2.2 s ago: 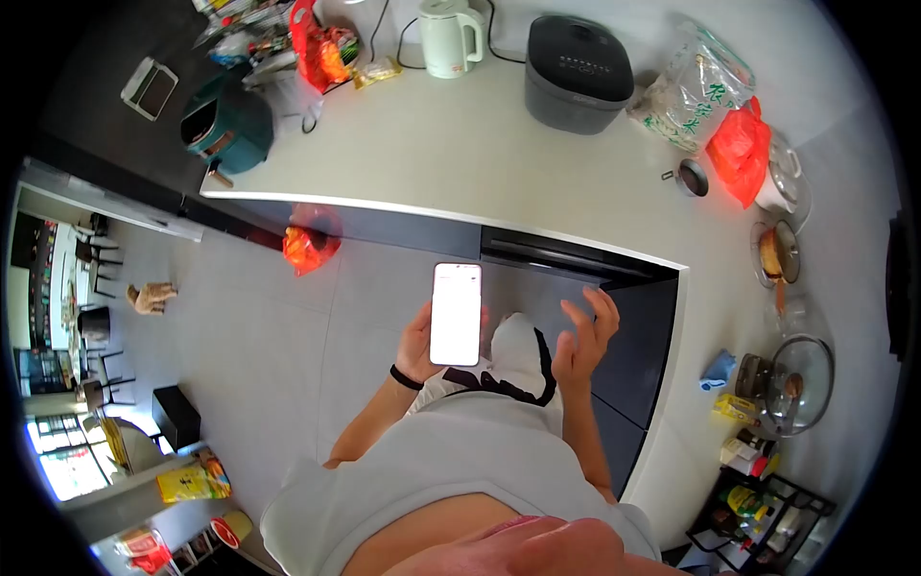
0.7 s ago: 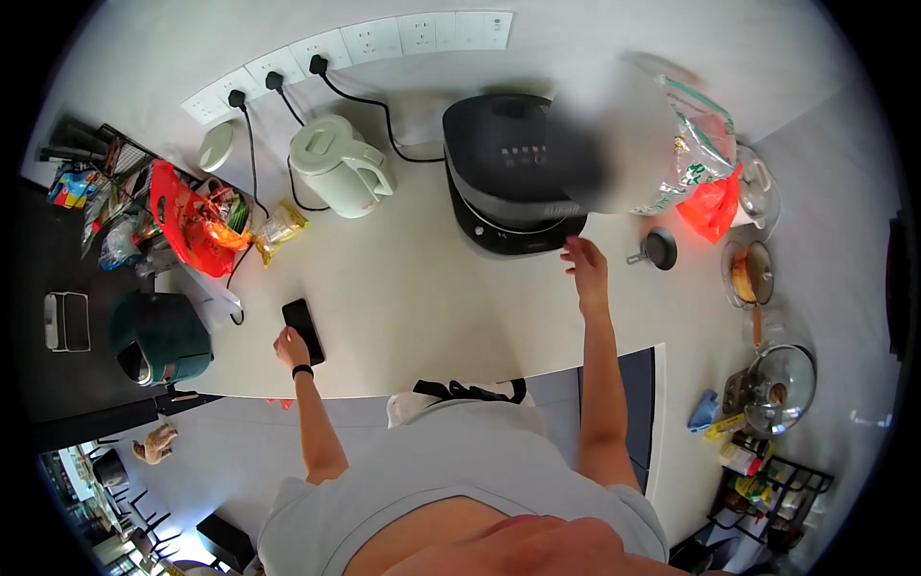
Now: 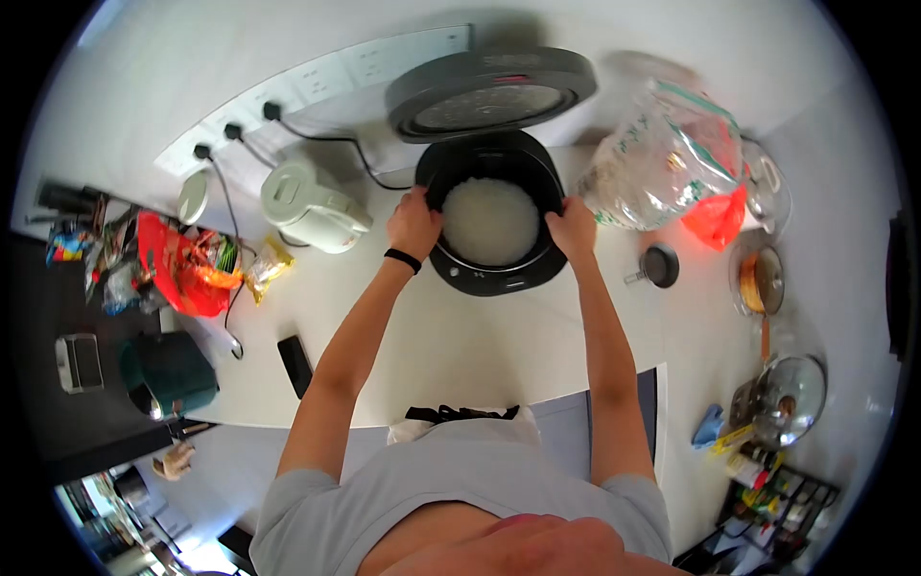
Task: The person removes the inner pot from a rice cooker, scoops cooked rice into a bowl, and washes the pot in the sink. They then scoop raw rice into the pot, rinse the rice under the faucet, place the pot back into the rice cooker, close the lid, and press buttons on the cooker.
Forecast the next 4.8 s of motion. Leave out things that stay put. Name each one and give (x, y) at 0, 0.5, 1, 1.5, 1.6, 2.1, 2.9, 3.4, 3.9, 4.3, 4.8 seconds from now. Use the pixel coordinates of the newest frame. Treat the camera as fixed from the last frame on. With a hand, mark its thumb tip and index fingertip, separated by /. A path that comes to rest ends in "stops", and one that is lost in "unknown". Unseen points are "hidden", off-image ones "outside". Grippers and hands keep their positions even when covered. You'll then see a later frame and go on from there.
black inner pot: (492, 213) (518, 226) (540, 530) outside outside outside outside outside outside outside outside
cooked white rice: (491, 222) (529, 229) (549, 536) outside outside outside outside outside outside outside outside
left hand: (434, 212)/(420, 199) (428, 203)/(419, 205) (526, 485)/(517, 491) outside outside outside outside outside outside outside outside
right hand: (553, 215)/(565, 203) (601, 239)/(611, 235) (576, 563)/(586, 564) outside outside outside outside outside outside outside outside

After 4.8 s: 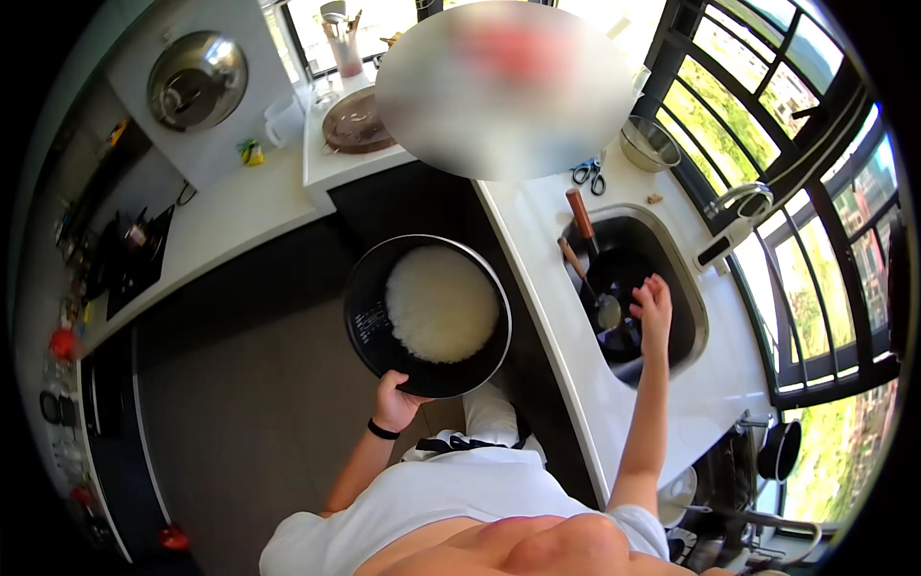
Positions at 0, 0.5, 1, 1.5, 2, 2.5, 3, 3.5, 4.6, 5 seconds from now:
black inner pot: (427, 315) (397, 168) (436, 107) (566, 158) (715, 401) (725, 564) outside outside hidden outside
cooked white rice: (440, 304) (409, 158) (448, 103) (575, 169) (714, 421) (723, 573) outside outside hidden outside
tinted glass bowl: (649, 144) (652, 139) (660, 150) (675, 350) outside outside outside stops
left hand: (401, 375)/(424, 358) (375, 200)/(394, 194) (400, 121)/(420, 122) (516, 149)/(538, 160) (683, 377)/(686, 398) (714, 560)/(706, 569) outside outside unknown
right hand: (645, 288)/(652, 276) (649, 137)/(666, 165) (653, 175)/(653, 174) (657, 391)/(666, 402) outside outside outside unknown

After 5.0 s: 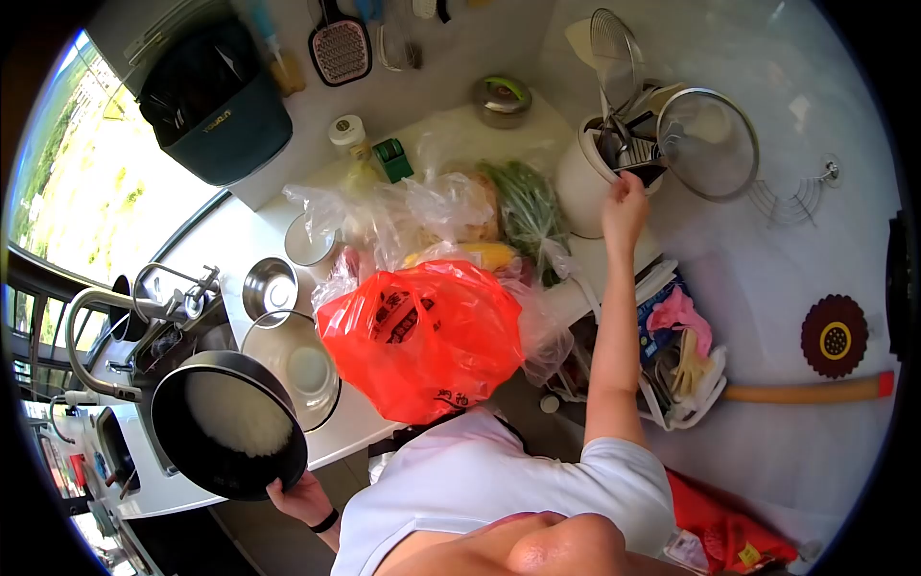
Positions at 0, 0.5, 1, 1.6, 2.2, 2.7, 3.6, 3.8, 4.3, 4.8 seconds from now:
black inner pot: (229, 425) (225, 420) (229, 408) (237, 365) (249, 368) (234, 368) (224, 361) (220, 364) (227, 358) (218, 373)
cooked white rice: (239, 413) (234, 408) (230, 392) (226, 363) (236, 368) (230, 398) (262, 425) (266, 421) (275, 416) (277, 421)
white rice paddle: hidden hidden (609, 270) (223, 330) (248, 408) (221, 362) hidden hidden (256, 381) hidden
left hand: (274, 479)/(265, 459) (273, 475)/(263, 455) (273, 468)/(264, 445) (258, 435)/(245, 408) (246, 427)/(209, 401) (237, 426)/(202, 399) (228, 417)/(186, 397) (226, 425)/(184, 399) (234, 422)/(191, 397) (226, 431)/(180, 411)
right hand: (618, 181)/(622, 174) (625, 204)/(625, 197) (614, 298)/(624, 285) (266, 358)/(243, 340) (264, 397)/(261, 390) (237, 366)/(230, 362) (250, 359)/(242, 353) (262, 354)/(261, 347) (282, 373)/(275, 366) (273, 354)/(276, 348)

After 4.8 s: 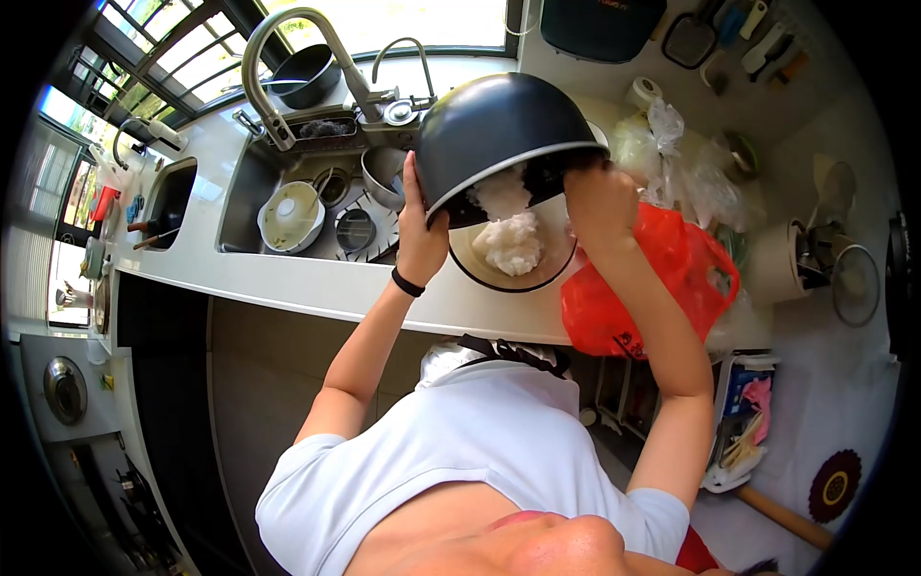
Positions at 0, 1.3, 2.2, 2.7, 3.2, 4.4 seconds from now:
white rice paddle: hidden (474, 148) (476, 165) hidden hidden (502, 169)
left hand: (434, 213)/(408, 151) (449, 208)/(458, 183) (441, 210)/(410, 152) (447, 208)/(417, 150) (442, 197)/(409, 143) (452, 226)/(446, 178)
right hand: (579, 181)/(585, 179) (533, 170)/(528, 163) (537, 179)/(534, 173) (560, 167)/(561, 157) (561, 183)/(556, 175) (559, 196)/(554, 190)

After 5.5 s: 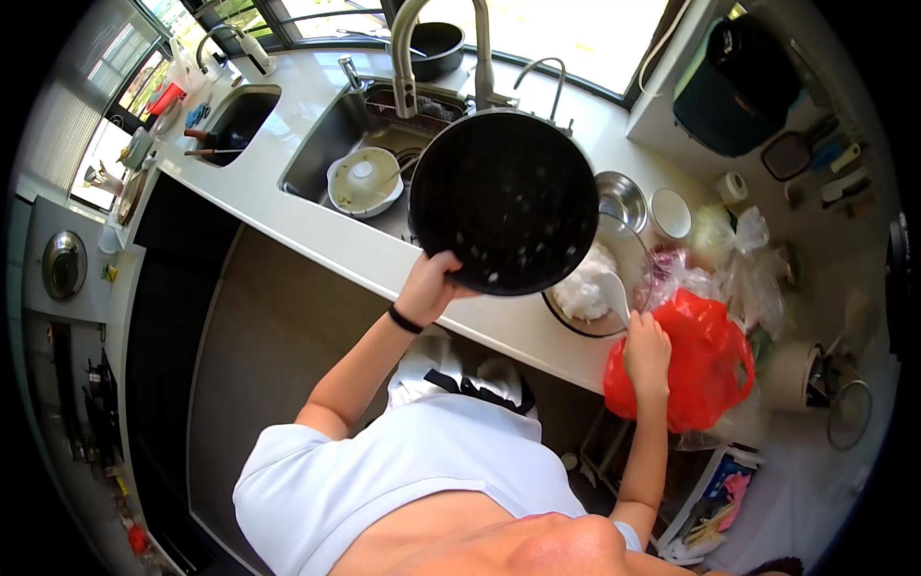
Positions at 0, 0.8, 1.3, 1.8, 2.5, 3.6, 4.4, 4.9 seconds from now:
black inner pot: (504, 202) (362, 158) (388, 160) (389, 160) (393, 156) (397, 151) (398, 143) (397, 153)
beige loofah sponge: hidden (482, 257) (482, 257) (482, 257) (445, 193) hidden (393, 127) hidden
metal faucet handle: hidden (528, 111) (546, 122) stops
left hand: (458, 262)/(471, 241) (327, 190)/(341, 195) (352, 187)/(364, 192) (355, 187)/(367, 191) (355, 182)/(360, 169) (362, 180)/(373, 172) (367, 177)/(381, 175) (358, 177)/(373, 176)
right hand: (633, 336)/(636, 326) (507, 125)/(505, 99) (486, 177)/(490, 150) (468, 243)/(505, 233) (447, 196)/(451, 185) (433, 164)/(435, 163) (401, 123)/(407, 116) (419, 152)/(422, 151)

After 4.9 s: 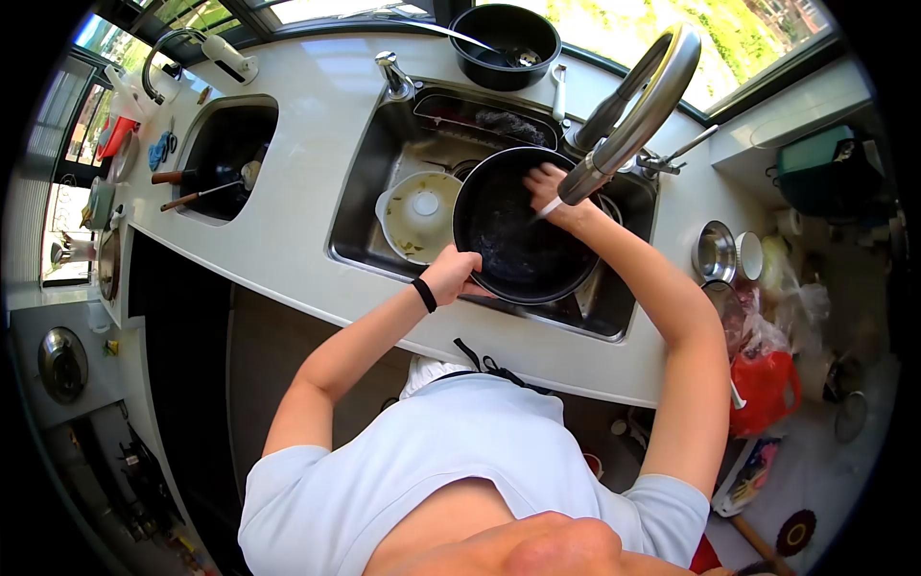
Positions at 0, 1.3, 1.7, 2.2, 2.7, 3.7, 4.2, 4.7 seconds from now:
black inner pot: (527, 225) (515, 223) (504, 203) (474, 171) (476, 189) (536, 216) (472, 194) (400, 196)
beige loofah sponge: hidden hidden hidden (550, 258) hidden hidden hidden (664, 275)
left hand: (482, 265)/(492, 253) (469, 258)/(463, 231) (457, 238)/(448, 208) (424, 223)/(392, 176) (438, 243)/(425, 208) (490, 258)/(460, 224) (415, 240)/(391, 195) (370, 259)/(320, 225)
right hand: (536, 208)/(537, 205) (532, 235)/(531, 228) (467, 235)/(451, 230) (560, 267)/(550, 254) (666, 276)/(671, 257) (486, 211)/(478, 204) (654, 172)/(661, 161) (617, 175)/(635, 158)

